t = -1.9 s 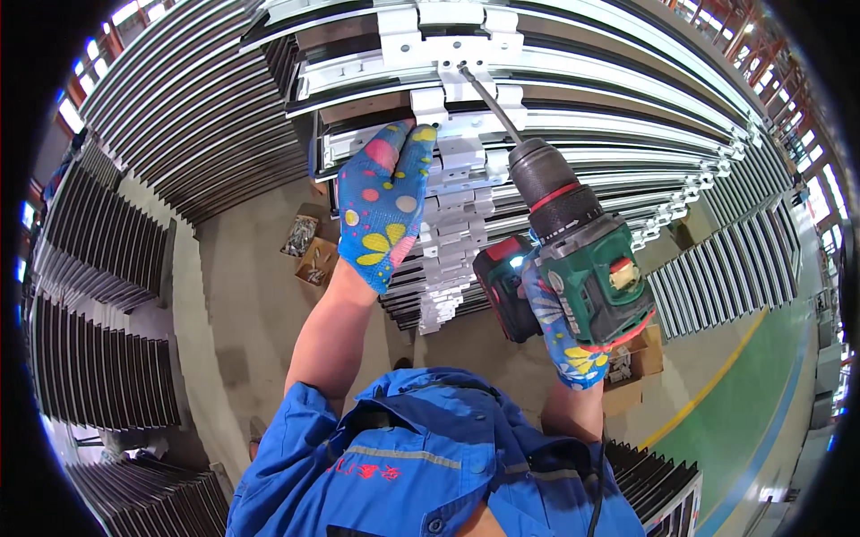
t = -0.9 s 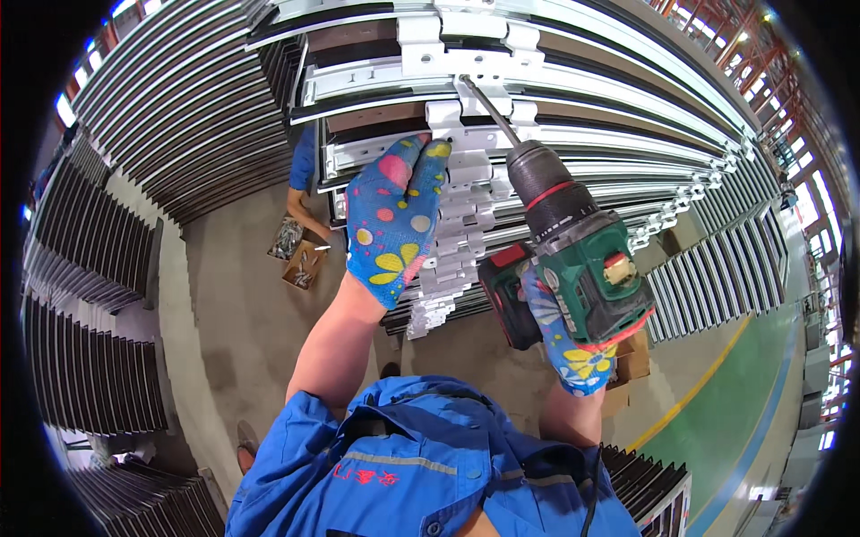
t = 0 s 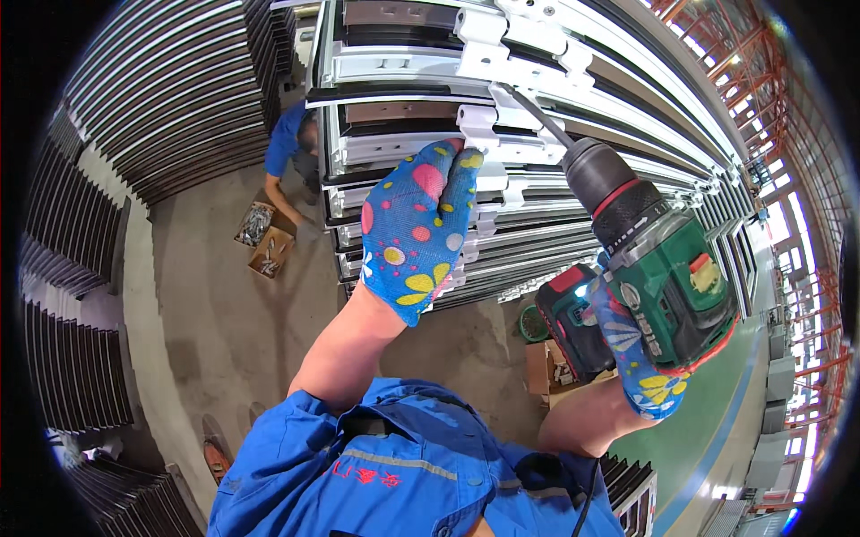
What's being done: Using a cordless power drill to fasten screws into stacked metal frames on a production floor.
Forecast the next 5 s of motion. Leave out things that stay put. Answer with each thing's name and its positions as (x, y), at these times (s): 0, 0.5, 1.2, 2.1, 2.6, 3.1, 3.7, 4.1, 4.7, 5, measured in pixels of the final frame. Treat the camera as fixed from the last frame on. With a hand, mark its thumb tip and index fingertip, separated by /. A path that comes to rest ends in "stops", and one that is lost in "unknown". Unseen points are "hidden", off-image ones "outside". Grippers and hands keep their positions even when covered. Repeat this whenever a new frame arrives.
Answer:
green and black cordless drill: (645, 255) (637, 258) (607, 261) (597, 264) (602, 268) (596, 270) (570, 278) (547, 355) (505, 387) (493, 395)
left hand: (470, 172)/(460, 148) (466, 172)/(466, 149) (461, 171)/(454, 146) (455, 167)/(450, 144) (453, 173)/(448, 145) (455, 173)/(448, 146) (416, 175)/(412, 151) (413, 340)/(419, 351) (413, 337)/(420, 346) (418, 342)/(424, 343)
right hand: (613, 286)/(636, 262) (603, 291)/(629, 263) (581, 301)/(610, 270) (569, 306)/(601, 269) (580, 308)/(608, 273) (601, 307)/(602, 271) (577, 341)/(580, 295) (538, 398)/(550, 356) (507, 420)/(511, 384) (498, 423)/(500, 393)

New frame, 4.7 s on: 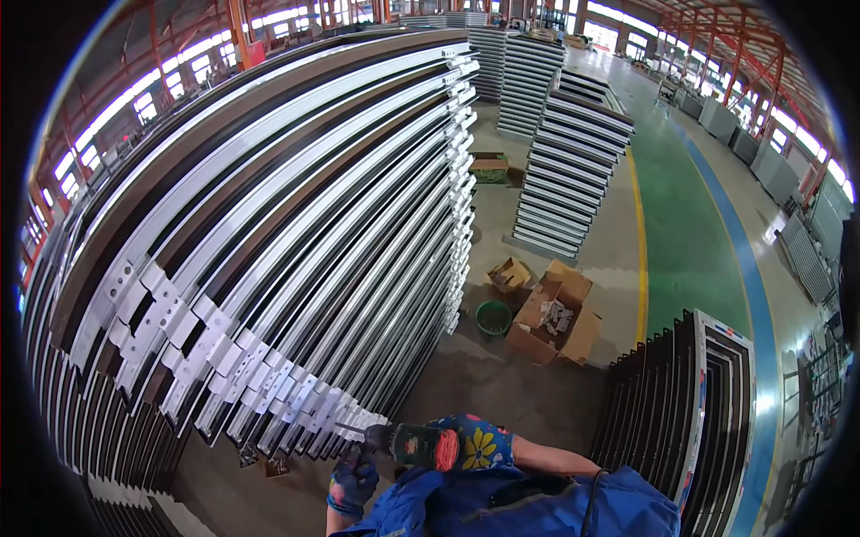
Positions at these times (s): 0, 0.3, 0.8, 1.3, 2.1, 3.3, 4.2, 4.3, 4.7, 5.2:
green and black cordless drill: (414, 444) (421, 452) (430, 459) (436, 462) (432, 414) (320, 341) (397, 432) (410, 436) (438, 435) (471, 442)
left hand: (354, 451)/(365, 452) (360, 451)/(366, 447) (346, 456)/(349, 451) (344, 457)/(355, 455) (276, 425)/(304, 430) (196, 377)/(197, 362) (259, 436)/(273, 430) (313, 449)/(325, 449) (355, 470)/(356, 464) (336, 477)/(344, 472)
right hand: (440, 465)/(418, 438) (447, 467)/(427, 446) (454, 472)/(438, 456) (462, 475)/(444, 457) (428, 442)/(411, 430) (327, 377)/(319, 363) (384, 455)/(384, 421) (407, 453)/(395, 433) (446, 451)/(429, 449) (475, 456)/(460, 453)

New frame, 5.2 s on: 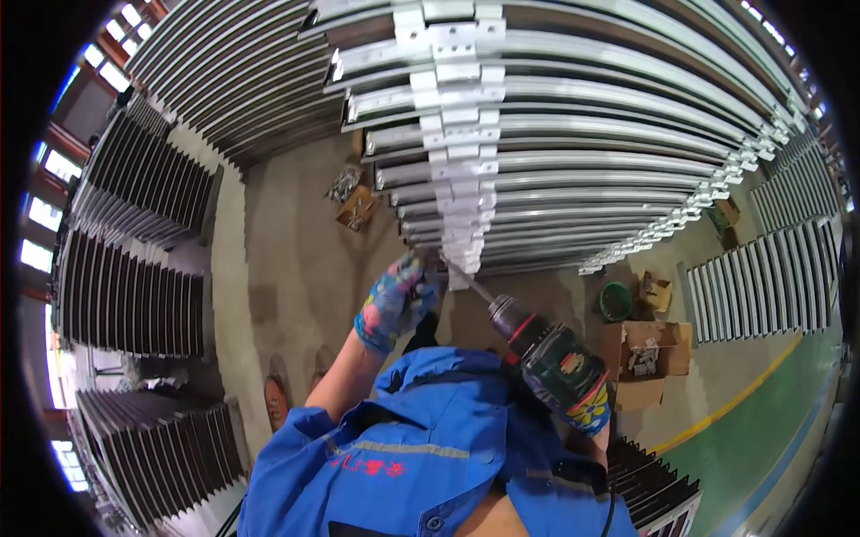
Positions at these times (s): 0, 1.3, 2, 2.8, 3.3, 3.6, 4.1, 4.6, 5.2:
green and black cordless drill: (550, 358) (573, 275) (544, 221) (549, 219) (548, 218) (546, 218) (537, 205) (523, 176) (547, 214)
left hand: (416, 261)/(427, 263) (401, 131)/(410, 138) (432, 100)/(430, 93) (427, 101)/(426, 92) (432, 100)/(432, 98) (430, 101)/(430, 100) (431, 103)/(429, 96) (432, 103)/(431, 100) (434, 103)/(432, 106)
right hand: (536, 372)/(533, 356) (516, 288)/(522, 289) (502, 235)/(512, 224) (499, 243)/(505, 215) (496, 240)/(505, 216) (503, 230)/(511, 223) (497, 221)/(504, 206) (569, 177)/(604, 163) (510, 230)/(523, 212)

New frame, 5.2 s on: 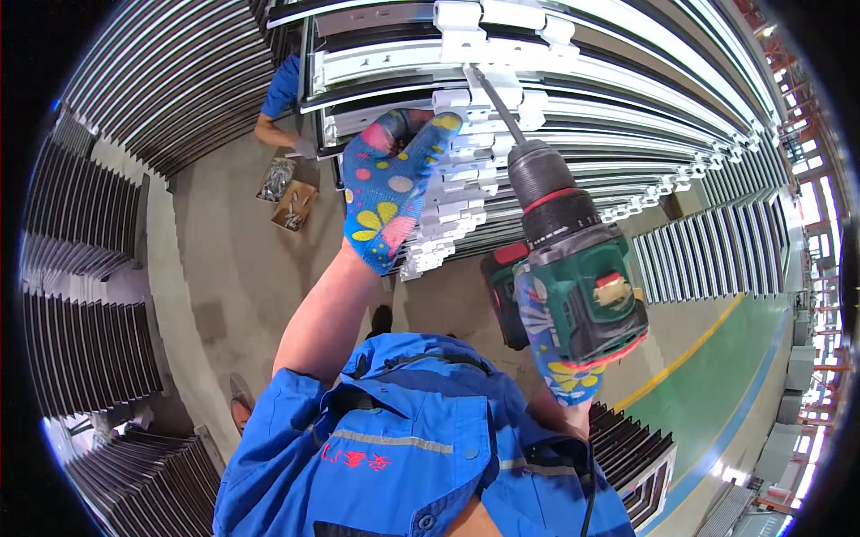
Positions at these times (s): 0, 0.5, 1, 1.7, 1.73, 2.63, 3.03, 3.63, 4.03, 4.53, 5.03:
green and black cordless drill: (571, 262) (572, 262) (567, 265) (571, 271) (571, 272) (633, 264) (617, 272) (600, 279) (610, 282) (611, 283) (586, 293)
left hand: (449, 129)/(440, 128) (447, 127)/(441, 122) (450, 128)/(441, 127) (458, 133)/(448, 129) (458, 132)/(449, 128) (462, 132)/(458, 124) stops
right hand: (532, 278)/(545, 257) (519, 276)/(530, 260) (516, 281)/(525, 261) (514, 281)/(514, 263) (515, 279)/(518, 261) (571, 273)/(589, 254) (573, 276)/(594, 256) (566, 283)/(588, 262) (575, 297)/(597, 277) (584, 310)/(605, 295) (581, 319)/(602, 306)

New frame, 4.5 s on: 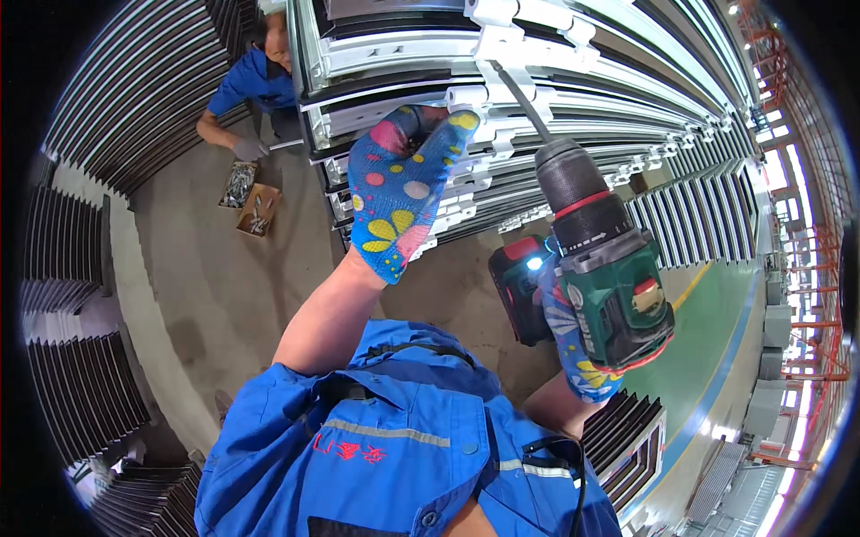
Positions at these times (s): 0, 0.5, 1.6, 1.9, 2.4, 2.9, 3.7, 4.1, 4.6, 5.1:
green and black cordless drill: (601, 266) (578, 277) (585, 285) (541, 327) (538, 347) (546, 360) (542, 375) (540, 377) (561, 325) (558, 253)
left hand: (469, 128)/(456, 124) (464, 128)/(460, 120) (427, 149)/(428, 138) (408, 301)/(405, 284) (452, 311)/(458, 307) (448, 318)/(454, 323) (441, 309)/(448, 324) (456, 298)/(451, 317) (508, 190)/(518, 212) (401, 253)/(411, 271)
right hand: (576, 294)/(595, 278) (575, 303)/(594, 289) (559, 286)/(575, 268) (528, 338)/(529, 326) (528, 354)/(528, 349) (542, 372)/(541, 369) (541, 386)/(541, 365) (542, 388)/(541, 373) (536, 341)/(545, 317) (535, 275)/(541, 243)

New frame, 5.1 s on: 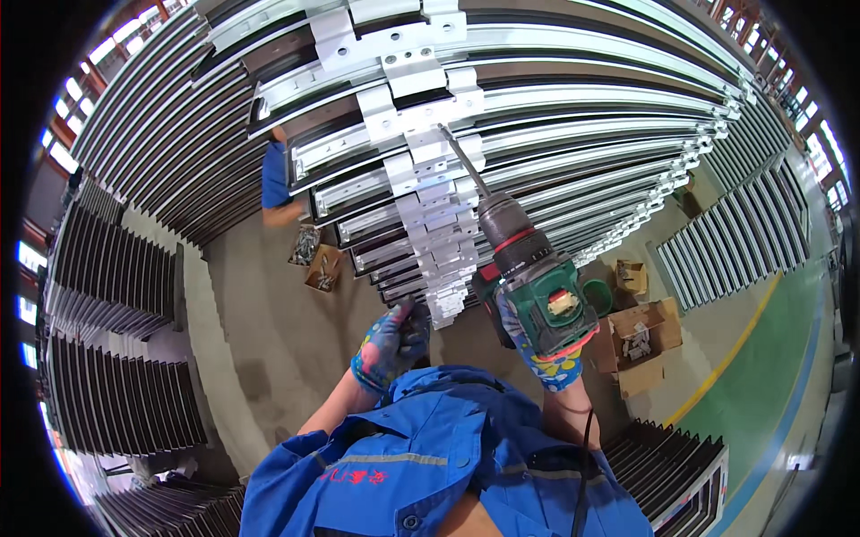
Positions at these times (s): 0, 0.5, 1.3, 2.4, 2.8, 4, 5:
green and black cordless drill: (537, 285) (542, 277) (555, 276) (545, 365) (544, 389) (535, 361) (539, 310)
left hand: (409, 297)/(419, 312) (433, 313)/(443, 320) (448, 332)/(461, 335) (406, 302)/(419, 299) (421, 305)/(431, 311) (436, 256)/(444, 275) (415, 222)/(418, 219)
right hand: (514, 307)/(521, 277) (524, 314)/(539, 267) (545, 302)/(566, 267) (531, 387)/(537, 358) (537, 409)/(533, 395) (517, 372)/(521, 340) (501, 317)/(505, 299)

